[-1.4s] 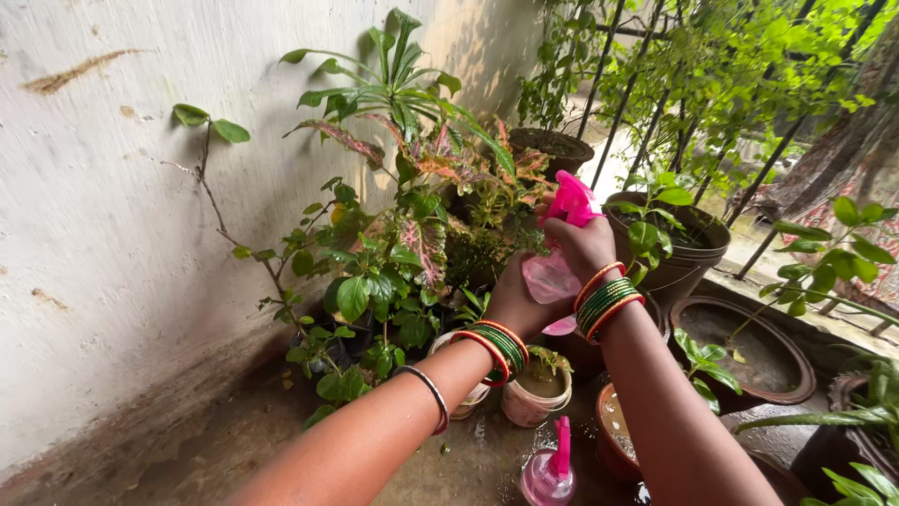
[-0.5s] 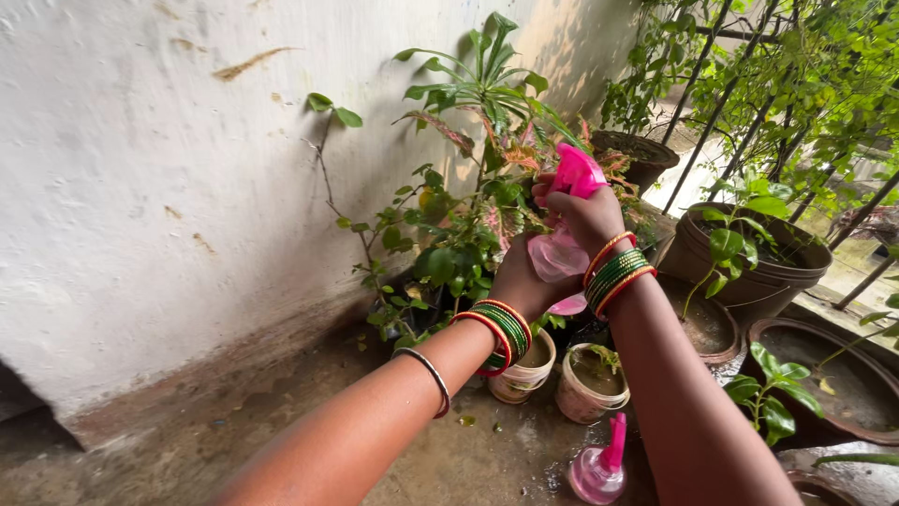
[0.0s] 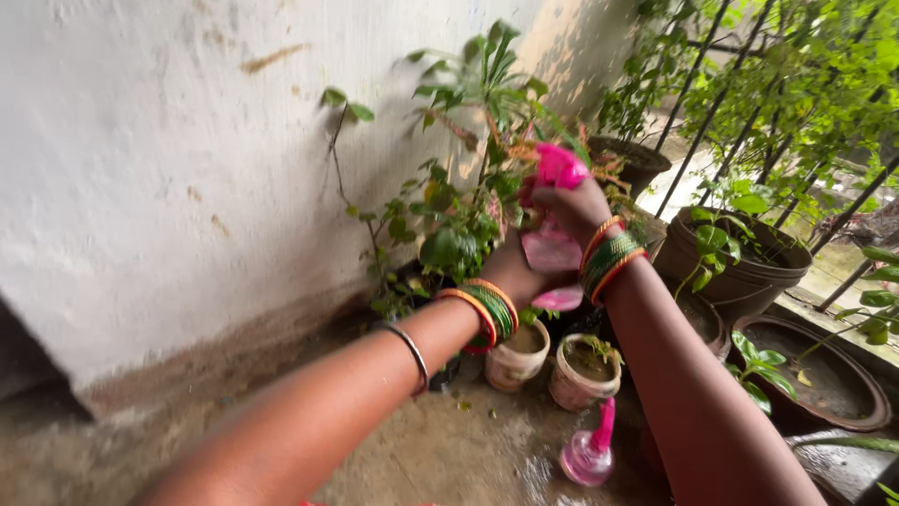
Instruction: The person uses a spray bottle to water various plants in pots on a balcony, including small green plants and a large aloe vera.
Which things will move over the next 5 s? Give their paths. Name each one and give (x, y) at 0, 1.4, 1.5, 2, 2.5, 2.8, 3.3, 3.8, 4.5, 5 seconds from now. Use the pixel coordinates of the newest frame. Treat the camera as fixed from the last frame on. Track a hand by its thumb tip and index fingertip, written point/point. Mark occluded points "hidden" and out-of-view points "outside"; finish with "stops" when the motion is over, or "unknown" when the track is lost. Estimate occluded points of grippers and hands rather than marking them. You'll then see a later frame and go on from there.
pink trigger spray bottle: (556, 229) (571, 245) (571, 248) (572, 269) (576, 268) (576, 263) (578, 257) (578, 252) (583, 239) (577, 242)
left hand: (581, 273)/(569, 243) (593, 287)/(561, 251) (598, 291)/(556, 250) (615, 304)/(565, 267) (615, 307)/(562, 267) (609, 298)/(567, 272) (592, 298)/(553, 249) (594, 294)/(548, 240) (604, 286)/(558, 250) (600, 287)/(555, 252)
right hand: (537, 195)/(531, 182) (552, 220)/(549, 210) (548, 224)/(547, 218) (544, 248)/(537, 235) (546, 244)/(540, 233) (547, 239)/(543, 233) (558, 229)/(555, 218) (565, 229)/(567, 226) (574, 214)/(575, 214) (567, 214)/(567, 212)

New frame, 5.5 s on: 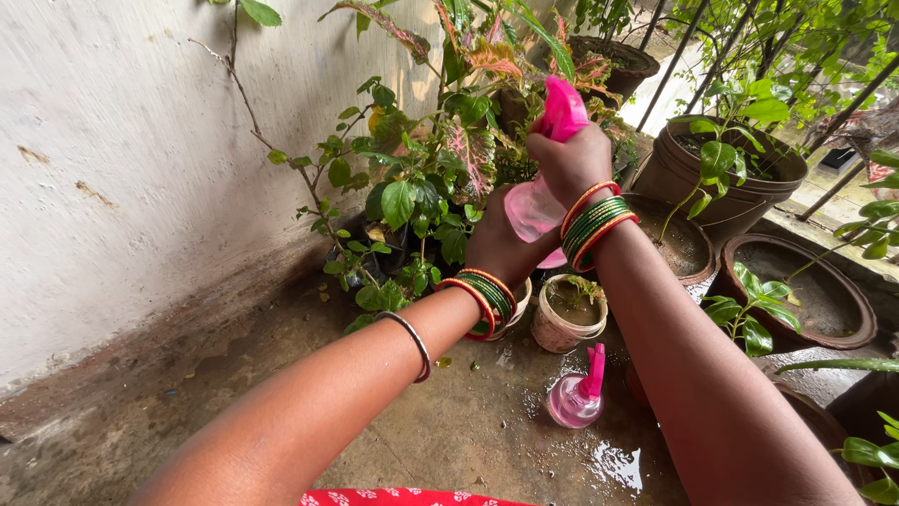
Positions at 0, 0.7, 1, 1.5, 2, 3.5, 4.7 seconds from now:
pink trigger spray bottle: (548, 177) (539, 180) (539, 180) (546, 185) (560, 201) (554, 200) (534, 202)
left hand: (575, 230)/(521, 184) (565, 234)/(515, 192) (565, 236)/(511, 188) (568, 239)/(517, 191) (581, 254)/(536, 206) (576, 255)/(530, 210) (561, 262)/(561, 231)
right hand: (533, 139)/(533, 137) (526, 143)/(527, 137) (526, 145)/(528, 140) (537, 148)/(538, 147) (548, 163)/(550, 160) (540, 165)/(541, 163) (511, 167)/(506, 152)

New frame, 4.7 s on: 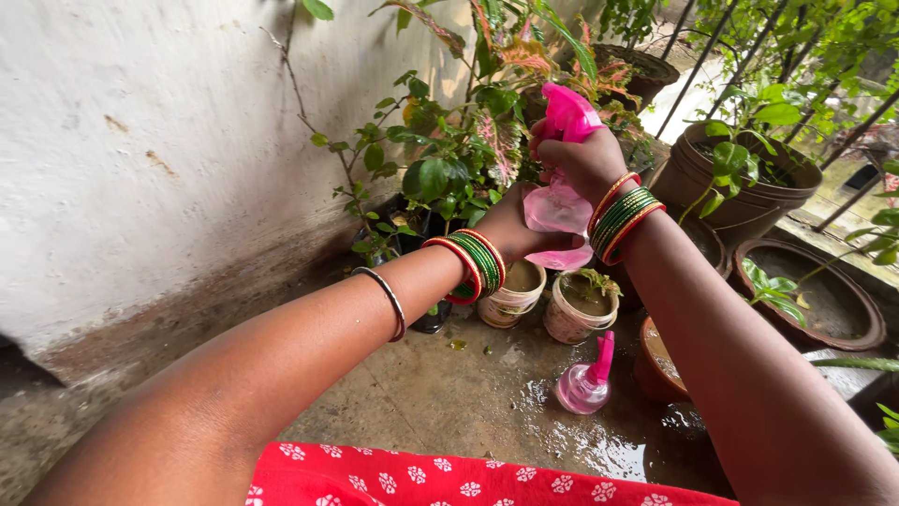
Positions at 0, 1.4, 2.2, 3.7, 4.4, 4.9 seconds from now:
pink trigger spray bottle: (560, 183) (566, 219) (607, 201) (615, 209) (611, 205) (584, 176)
left hand: (582, 236)/(584, 210) (596, 261)/(563, 222) (617, 245)/(578, 191) (628, 256)/(571, 200) (630, 260)/(596, 218) (608, 238)/(574, 206)
right hand: (540, 150)/(537, 136) (537, 193)/(536, 183) (597, 164)/(599, 157) (610, 166)/(608, 156) (606, 167)/(606, 178) (574, 131)/(572, 136)

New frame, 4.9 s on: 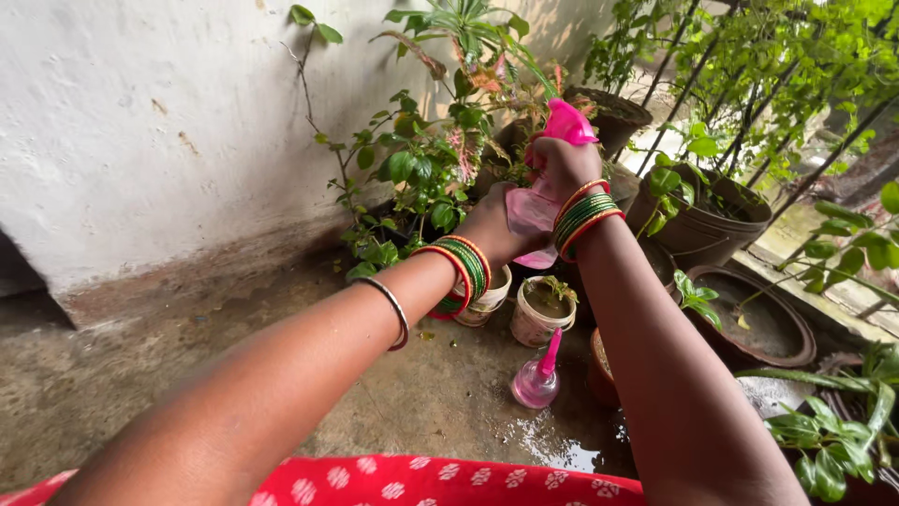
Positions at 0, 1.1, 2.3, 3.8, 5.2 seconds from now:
pink trigger spray bottle: (544, 188) (495, 194) (490, 192) (482, 195) (474, 196)
left hand: (558, 239)/(534, 213) (505, 244)/(475, 185) (500, 234)/(461, 192) (497, 240)/(461, 192) (489, 239)/(439, 190)
right hand: (538, 150)/(537, 155) (486, 160)/(483, 154) (474, 163)/(474, 154) (470, 165)/(466, 156) (464, 166)/(464, 147)

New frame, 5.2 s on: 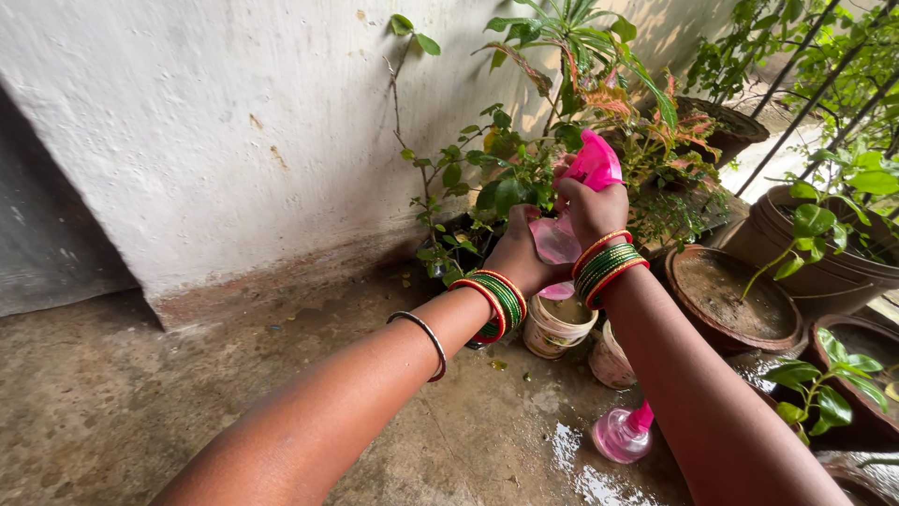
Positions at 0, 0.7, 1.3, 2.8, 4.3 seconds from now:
pink trigger spray bottle: (570, 219) (585, 218) (591, 218) (577, 223) (592, 227)
left hand: (585, 271)/(530, 209) (596, 274)/(543, 208) (605, 270)/(561, 213) (596, 278)/(555, 218) (608, 279)/(564, 218)
right hand: (563, 184)/(564, 163) (578, 184)/(576, 172) (586, 184)/(585, 168) (562, 193)/(560, 185) (580, 192)/(578, 182)

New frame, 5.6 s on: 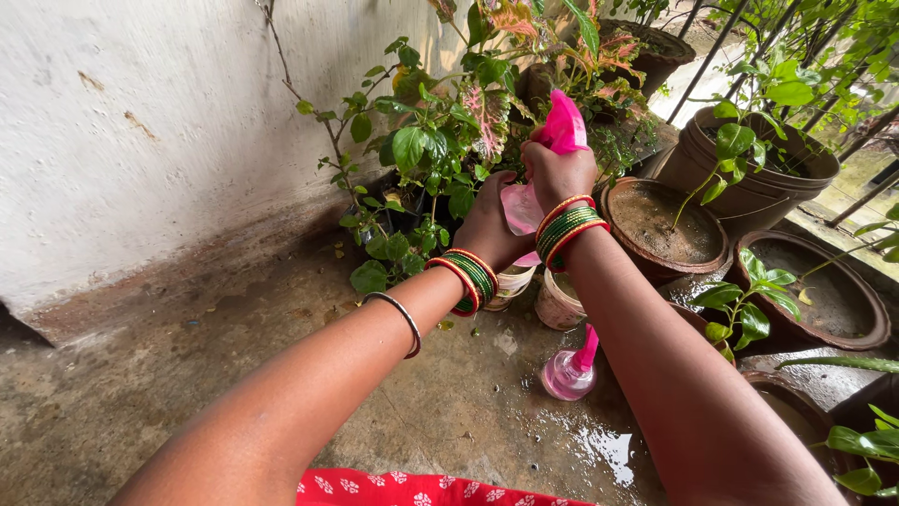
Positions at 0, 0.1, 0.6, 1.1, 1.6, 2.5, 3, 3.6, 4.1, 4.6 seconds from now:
pink trigger spray bottle: (539, 183) (539, 176) (535, 168) (572, 187) (547, 177) (532, 157) (509, 155) (482, 153) (486, 152) (492, 152)
left hand: (552, 237)/(507, 173) (551, 233)/(499, 169) (555, 227)/(499, 172) (581, 244)/(534, 180) (566, 235)/(525, 176) (554, 215)/(509, 160) (535, 214)/(482, 155) (510, 211)/(455, 155) (514, 210)/(459, 151) (520, 211)/(465, 150)
right hand: (529, 148)/(531, 138) (530, 141)/(532, 131) (516, 138)/(520, 120) (558, 154)/(564, 141) (534, 146)/(539, 134) (519, 129)/(521, 115) (494, 122)/(496, 117) (462, 123)/(459, 111) (468, 125)/(466, 103) (476, 121)/(475, 95)

